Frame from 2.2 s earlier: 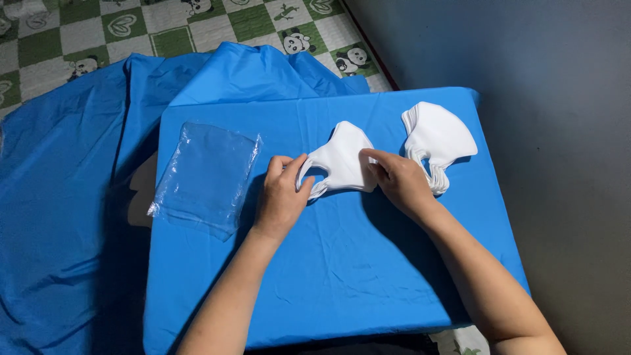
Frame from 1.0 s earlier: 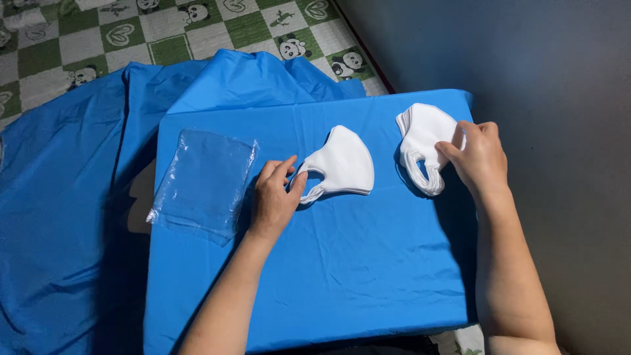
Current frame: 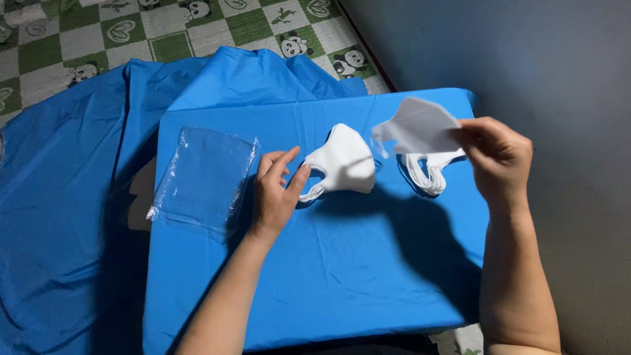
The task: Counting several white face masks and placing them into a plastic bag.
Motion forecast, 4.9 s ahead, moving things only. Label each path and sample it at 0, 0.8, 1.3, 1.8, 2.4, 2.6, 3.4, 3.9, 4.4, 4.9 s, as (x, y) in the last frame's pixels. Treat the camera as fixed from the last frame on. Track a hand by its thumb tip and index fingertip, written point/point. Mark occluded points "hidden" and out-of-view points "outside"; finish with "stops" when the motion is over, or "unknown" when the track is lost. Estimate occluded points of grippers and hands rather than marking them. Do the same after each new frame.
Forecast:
white face mask: (419, 128) (339, 157) (338, 160) (340, 161) (340, 157) (340, 157) (340, 157) (340, 157) hidden hidden
white face mask: (442, 159) (442, 159) (442, 159) (442, 159) (442, 159) (431, 135) (428, 133) (375, 152) (336, 151) (336, 160)
left hand: (305, 169)/(298, 150) (299, 171)/(297, 149) (306, 176)/(302, 155) (304, 179)/(303, 159) (304, 171)/(296, 154) (306, 171)/(296, 154) (304, 170)/(294, 153) (337, 201)/(311, 139) (298, 168)/(296, 145) (304, 178)/(301, 157)
right hand: (460, 139)/(456, 127) (371, 165)/(367, 138) (373, 166)/(365, 145) (373, 168)/(363, 152) (445, 144)/(471, 114) (440, 147)/(463, 127) (456, 133)/(465, 128) (419, 153)/(419, 140) (376, 160)/(377, 131) (372, 167)/(363, 146)

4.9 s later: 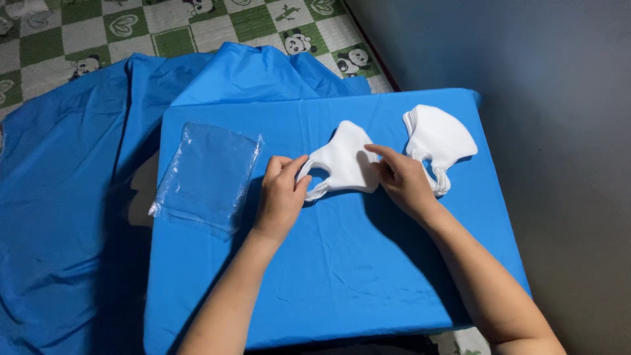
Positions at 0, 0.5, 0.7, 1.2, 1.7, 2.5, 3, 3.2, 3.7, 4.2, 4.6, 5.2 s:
white face mask: (438, 136) (438, 136) (438, 136) (438, 136) (437, 136) (379, 149) (349, 152) (346, 155) stops
left hand: (308, 176)/(305, 156) (306, 178)/(305, 160) (313, 175)/(304, 157) (314, 170)/(304, 157) (313, 169)/(303, 156) (338, 197)/(314, 139) (305, 168)/(304, 147) (305, 169)/(307, 151) (312, 175)/(306, 155) stops
right hand: (376, 167)/(368, 146) (374, 167)/(365, 154) (389, 162)/(382, 140) (448, 146)/(470, 123) (448, 146)/(469, 124) (413, 154)/(414, 143) (383, 161)/(382, 136) (377, 165)/(373, 144) (375, 168)/(366, 153) (430, 142)/(432, 118) (455, 147)/(477, 126) (462, 142)/(471, 136)

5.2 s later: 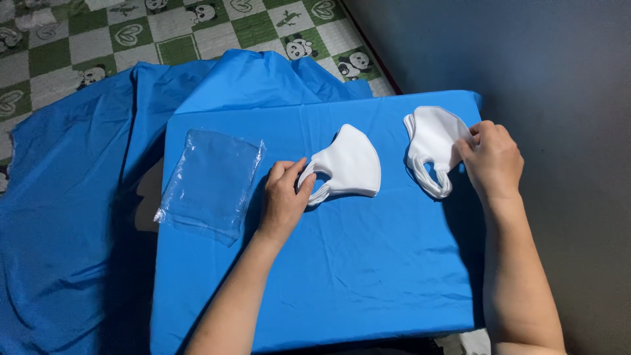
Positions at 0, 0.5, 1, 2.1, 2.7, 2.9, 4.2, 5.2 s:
white face mask: (435, 137) (390, 136) (340, 156) (340, 164) (340, 162) (342, 157) stops
white face mask: hidden (437, 136) (437, 136) (437, 136) (437, 136) (437, 136) (432, 139) (360, 169)
left hand: (312, 176)/(304, 156) (321, 186)/(302, 137) (307, 170)/(302, 147) (312, 180)/(307, 160) (307, 176)/(309, 155) (316, 177)/(307, 155) (317, 175)/(304, 156) (341, 195)/(332, 154)
right hand: (463, 143)/(472, 137) (433, 153)/(434, 146) (380, 168)/(382, 135) (379, 176)/(369, 155) (381, 178)/(371, 155) (404, 161)/(401, 136) (444, 151)/(469, 117) (408, 171)/(403, 154)

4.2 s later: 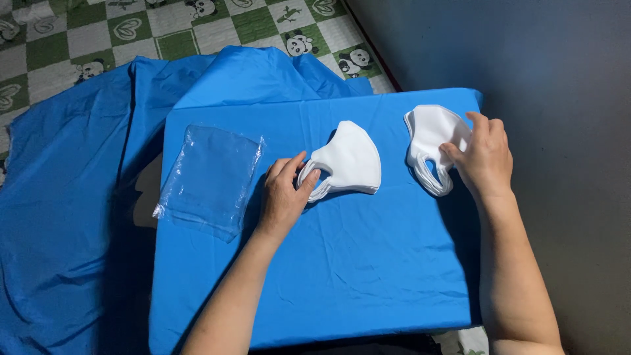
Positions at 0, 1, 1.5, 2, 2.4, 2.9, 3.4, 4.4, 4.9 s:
white face mask: (435, 136) (368, 163) (353, 150) (347, 156) (347, 158) (344, 151) (344, 151) (344, 151) hidden
white face mask: hidden (436, 134) (436, 134) (436, 134) (436, 134) (436, 134) (434, 137) (368, 161) (346, 156)
left hand: (318, 172)/(304, 153) (342, 193)/(333, 151) (304, 171)/(305, 148) (306, 176)/(307, 154) (317, 179)/(309, 156) (319, 173)/(305, 154) (314, 165)/(304, 153) (347, 199)/(324, 144) (311, 173)/(310, 150)
right hand: (445, 149)/(471, 115) (410, 169)/(405, 152) (386, 161)/(388, 129) (379, 165)/(374, 144) (378, 167)/(370, 150) (421, 148)/(422, 124) (446, 147)/(464, 129) (406, 160)/(408, 146) (382, 160)/(378, 138)

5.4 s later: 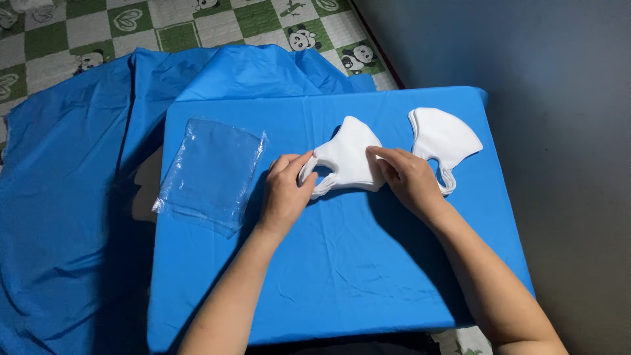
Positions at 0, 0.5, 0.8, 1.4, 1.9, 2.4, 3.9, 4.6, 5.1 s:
white face mask: (444, 137) (444, 137) (444, 137) (440, 134) (445, 135) (385, 171) (348, 156) stops
left hand: (314, 174)/(312, 151) (313, 171)/(309, 151) (318, 168)/(308, 150) (316, 167)/(307, 150) (315, 167)/(305, 147) (366, 219)/(347, 154) (308, 174)/(311, 151) (317, 167)/(306, 151) (314, 167)/(304, 149)
right hand: (382, 163)/(372, 149) (390, 160)/(381, 142) (448, 141)/(458, 112) (449, 143)/(469, 116) (473, 126)/(474, 123) (420, 161)/(421, 149) (382, 160)/(370, 152) (446, 145)/(474, 118) (464, 133)/(468, 128)

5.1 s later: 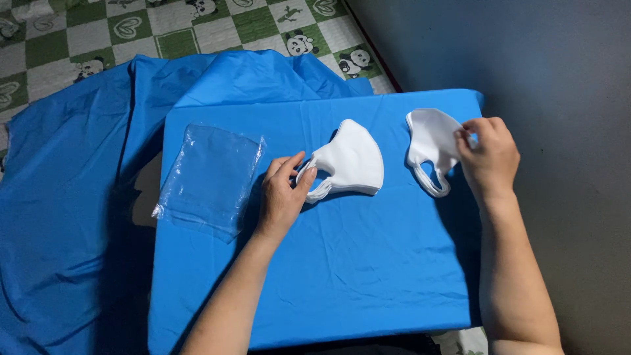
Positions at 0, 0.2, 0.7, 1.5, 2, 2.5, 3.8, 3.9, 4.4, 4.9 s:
white face mask: (434, 137) (429, 135) (360, 153) (346, 156) (347, 157) (350, 156) (350, 156) (350, 156) hidden hidden
white face mask: hidden hidden (435, 135) (435, 135) (435, 135) (435, 135) (433, 136) (428, 139) (358, 151) (347, 156)
left hand: (312, 170)/(302, 152) (313, 170)/(301, 148) (327, 180)/(315, 145) (311, 172)/(308, 151) (312, 174)/(310, 152) (318, 171)/(306, 152) (315, 170)/(305, 149) (319, 171)/(307, 144) (323, 176)/(316, 144) (309, 170)/(310, 150)
right hand: (461, 135)/(464, 130) (462, 129)/(464, 129) (398, 162)/(400, 133) (381, 158)/(373, 141) (378, 161)/(371, 152) (433, 140)/(438, 116) (462, 130)/(466, 128) (457, 135)/(465, 130) (389, 156)/(395, 131) (380, 153)/(372, 140)

